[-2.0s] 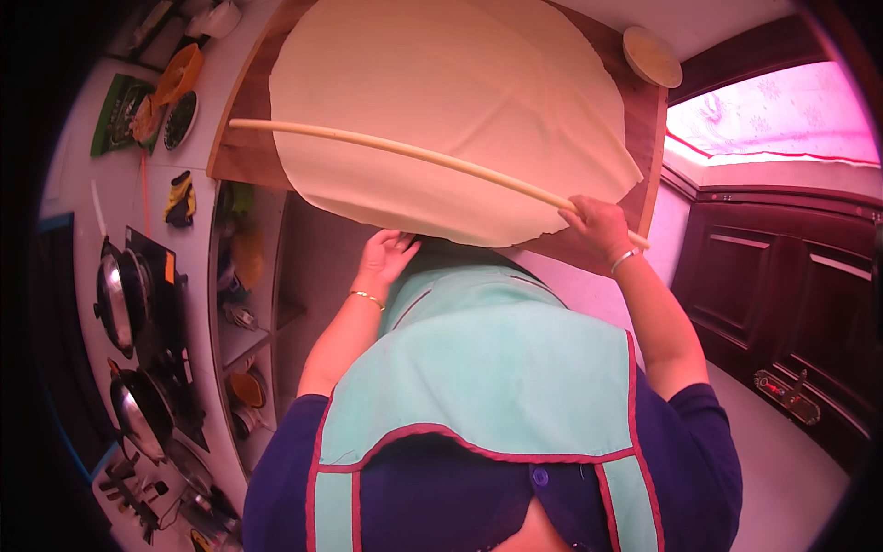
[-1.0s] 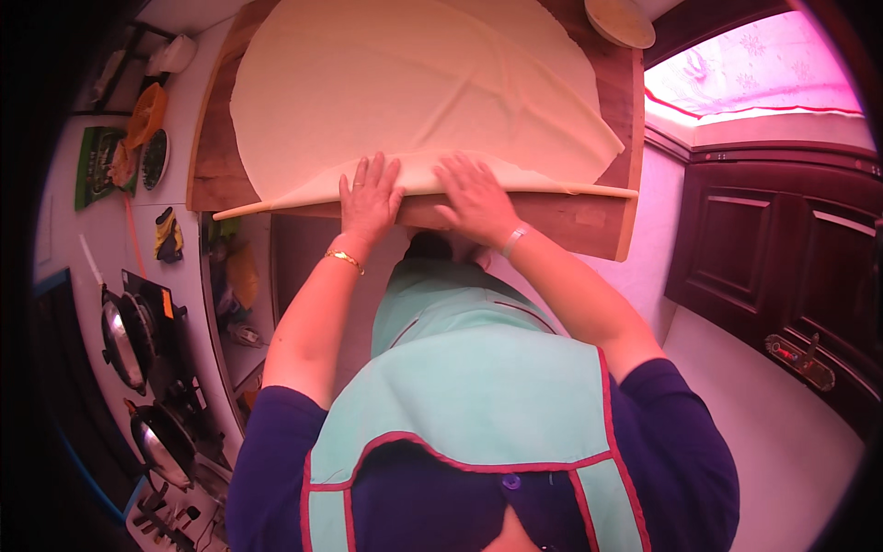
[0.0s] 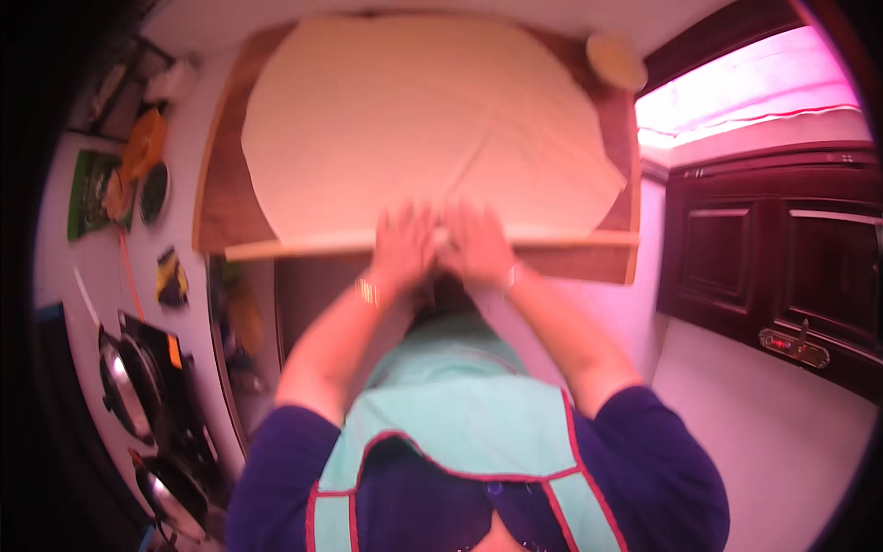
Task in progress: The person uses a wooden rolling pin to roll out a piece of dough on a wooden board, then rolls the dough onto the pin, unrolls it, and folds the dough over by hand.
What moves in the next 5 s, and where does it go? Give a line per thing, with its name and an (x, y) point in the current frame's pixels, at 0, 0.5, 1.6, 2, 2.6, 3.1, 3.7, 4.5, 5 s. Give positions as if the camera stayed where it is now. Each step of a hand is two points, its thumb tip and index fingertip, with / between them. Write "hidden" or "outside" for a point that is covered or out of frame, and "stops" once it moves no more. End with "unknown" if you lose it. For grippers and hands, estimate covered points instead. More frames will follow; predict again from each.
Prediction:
long wooden rolling pin: (435, 239) (434, 255) (436, 193) (432, 185) (432, 223) (432, 187) (433, 172) (436, 213) (442, 175)
large sheet of dough: (428, 131) (430, 125) (432, 104) (427, 99) (426, 118) (426, 100) (420, 95) (430, 113) (438, 94)
left hand: (431, 252)/(433, 226) (439, 259)/(436, 227) (378, 160)/(366, 136) (377, 157)/(365, 136) (327, 192)/(315, 164) (422, 162)/(413, 130) (392, 175)/(391, 151) (386, 228)/(395, 203) (385, 176)/(384, 146)
right hand: (443, 260)/(447, 224) (442, 266)/(439, 235) (489, 165)/(500, 142) (484, 152)/(503, 130) (544, 201)/(558, 175) (452, 166)/(460, 133) (525, 184)/(530, 162) (617, 225)/(613, 219) (543, 205)/(541, 182)

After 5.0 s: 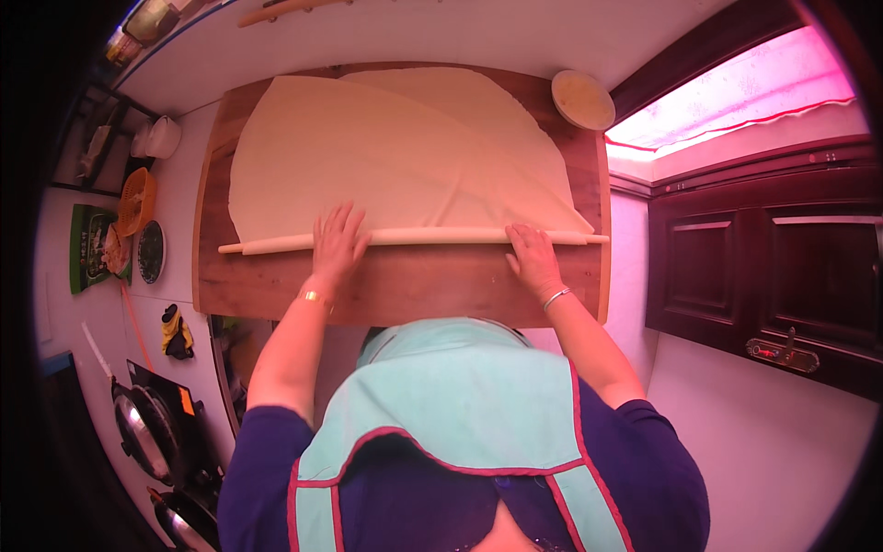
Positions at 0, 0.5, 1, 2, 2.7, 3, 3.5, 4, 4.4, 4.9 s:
long wooden rolling pin: (417, 236) (366, 278) (387, 289) (380, 293) (385, 296) (372, 298) (384, 300) stops
large sheet of dough: (407, 156) (384, 182) (390, 193) (390, 203) (398, 206) (390, 204) (400, 211) (396, 209) (403, 215) (405, 213)
left hand: (365, 240)/(361, 211) (275, 286)/(271, 266) (286, 291)/(282, 264) (292, 303)/(288, 283) (312, 301)/(307, 278) (277, 272)/(268, 245) (319, 304)/(317, 283) (278, 251)/(274, 232) (327, 307)/(328, 280) (359, 311)/(367, 279)
right hand: (514, 254)/(512, 233) (452, 292)/(450, 274) (491, 303)/(490, 283) (467, 313)/(469, 291) (466, 313)/(472, 293) (432, 312)/(432, 289) (463, 316)/(466, 295) (433, 314)/(435, 291) (450, 323)/(452, 302) (498, 188)/(518, 167)

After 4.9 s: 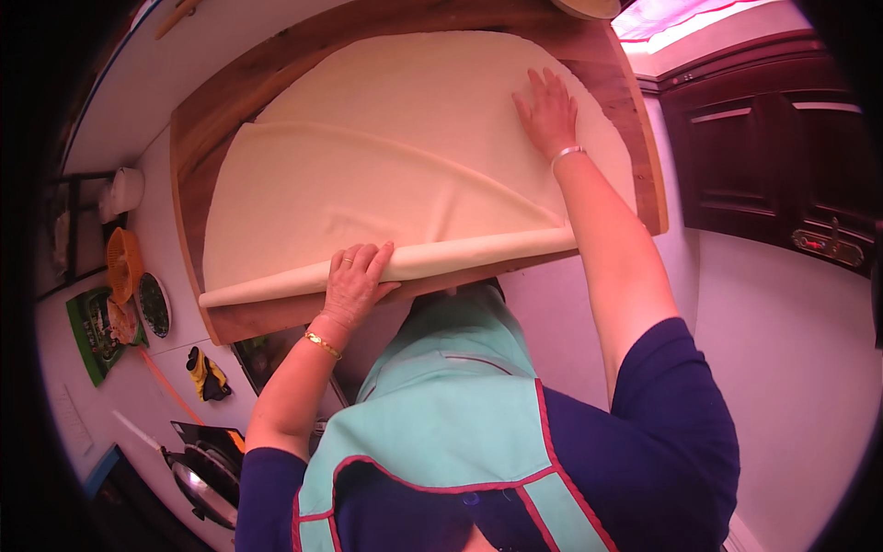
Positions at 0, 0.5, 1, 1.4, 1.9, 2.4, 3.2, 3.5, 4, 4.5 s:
long wooden rolling pin: (414, 261) (414, 273) (414, 246) (412, 237) (402, 198) (402, 220) (412, 279) (412, 277) (418, 276) (415, 254)
large sheet of dough: (414, 155) (414, 155) (409, 146) (407, 141) (402, 125) (399, 137) (404, 170) (399, 172) (410, 173) (409, 155)
left hand: (393, 283)/(391, 244) (385, 302)/(383, 264) (378, 278)/(381, 241) (372, 269)/(374, 236) (368, 227)/(366, 191) (370, 257)/(370, 222) (377, 303)/(380, 273) (343, 215)/(327, 180) unknown
right hand: (514, 100)/(530, 73) (504, 91)/(523, 66) (446, 86)/(460, 56) (446, 86)/(459, 56) unknown

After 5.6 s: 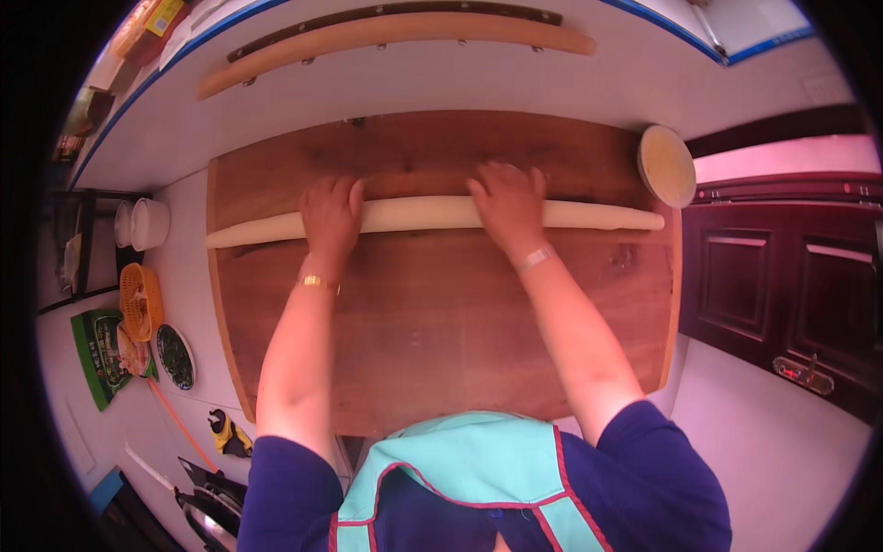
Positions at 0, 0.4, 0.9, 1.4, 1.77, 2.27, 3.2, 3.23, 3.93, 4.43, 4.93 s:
long wooden rolling pin: (433, 213) (436, 219) (454, 297) (451, 281) (454, 232) (457, 190) (448, 261) (447, 262) (454, 161) (449, 242) (426, 208)
large sheet of dough: (433, 213) (436, 217) (454, 293) (450, 279) (454, 231) (463, 184) (448, 258) (448, 258) (460, 156) (462, 198) (439, 171)
left hand: (362, 200)/(356, 194) (361, 217)/(356, 215) (415, 341)/(407, 332) (364, 281)/(358, 268) (335, 206)/(331, 205) (341, 182)/(336, 186) (387, 292)/(381, 280) (377, 290)/(371, 273) (364, 127)/(357, 129) (381, 259)/(378, 230) (351, 239)/(346, 209)
right hand: (475, 200)/(485, 180) (508, 218)/(516, 218) (483, 340)/(488, 334) (530, 292)/(541, 273) (576, 219)/(577, 223) (569, 196)/(571, 203) (480, 298)/(487, 291) (490, 297)/(497, 284) (536, 147)/(545, 138) (509, 263)/(514, 236) (475, 230)/(477, 202)

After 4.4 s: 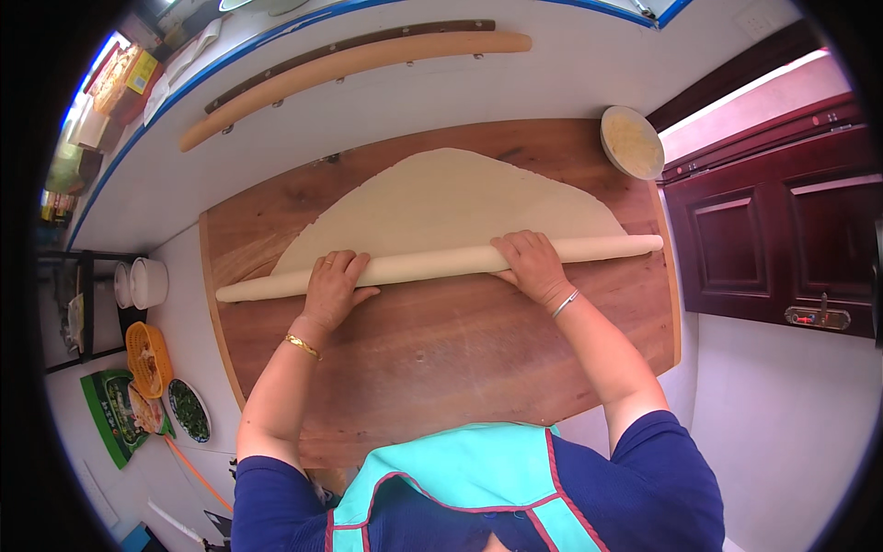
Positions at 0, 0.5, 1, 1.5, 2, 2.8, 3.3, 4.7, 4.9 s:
long wooden rolling pin: (439, 262) (411, 233) (433, 331) (458, 377) (472, 401) (472, 401) (413, 377) (455, 403) (455, 403)
large sheet of dough: (444, 218) (416, 195) (426, 237) (434, 269) (432, 281) stops
left hand: (374, 284)/(366, 256) (343, 270)/(334, 242) (377, 370)/(362, 349) (405, 414)/(401, 397) (600, 188)/(606, 174) (488, 322)/(487, 297) (350, 435)/(339, 419) (376, 402)/(368, 379) (353, 421)/(337, 399)
right hand: (497, 267)/(497, 240) (458, 242)/(456, 214) (489, 354)/(494, 318) (610, 256)/(609, 250) (626, 151)/(632, 139) (625, 227)/(620, 222) (390, 303)/(389, 298) (574, 255)/(595, 235) (478, 198)/(508, 169)

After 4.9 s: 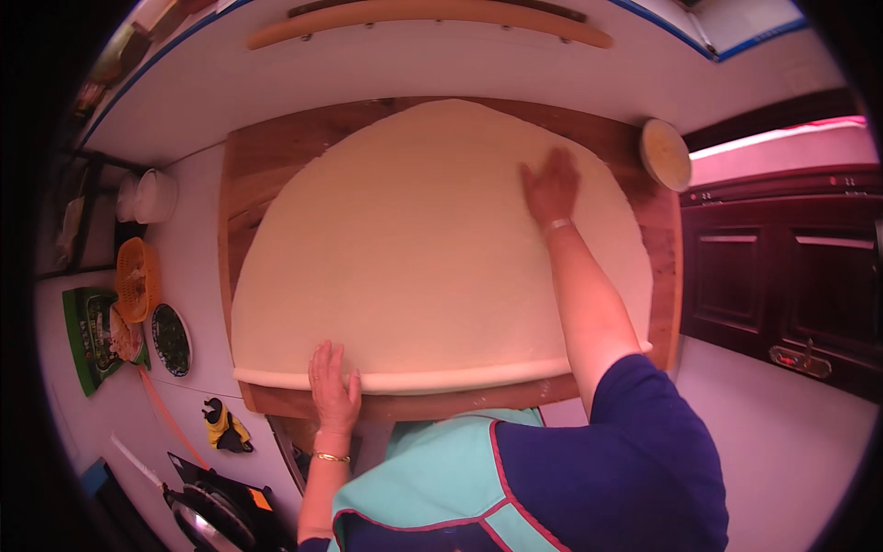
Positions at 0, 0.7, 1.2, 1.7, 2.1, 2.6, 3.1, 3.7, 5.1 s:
long wooden rolling pin: (441, 379) (441, 379) (441, 379) (441, 379) (441, 379) (441, 379) (449, 355) (443, 252) (447, 160)
large sheet of dough: (441, 251) (441, 251) (441, 251) (441, 251) (441, 251) (441, 251) (450, 249) (446, 229) (448, 247)
left hand: (351, 372)/(339, 345) (446, 278)/(448, 239) (292, 297)/(270, 269) (417, 159)/(398, 128) (571, 285)/(585, 253) (344, 350)/(353, 316) (340, 393)/(346, 374) (334, 281)/(329, 263) (354, 147)/(351, 127)
right hand: (518, 173)/(551, 152) (500, 241)/(527, 210) (333, 261)/(341, 214) (465, 165)/(490, 131) (593, 264)/(623, 255) (437, 356)/(440, 322) (566, 371)/(562, 356) (569, 273)/(566, 257) (553, 177)/(545, 159)

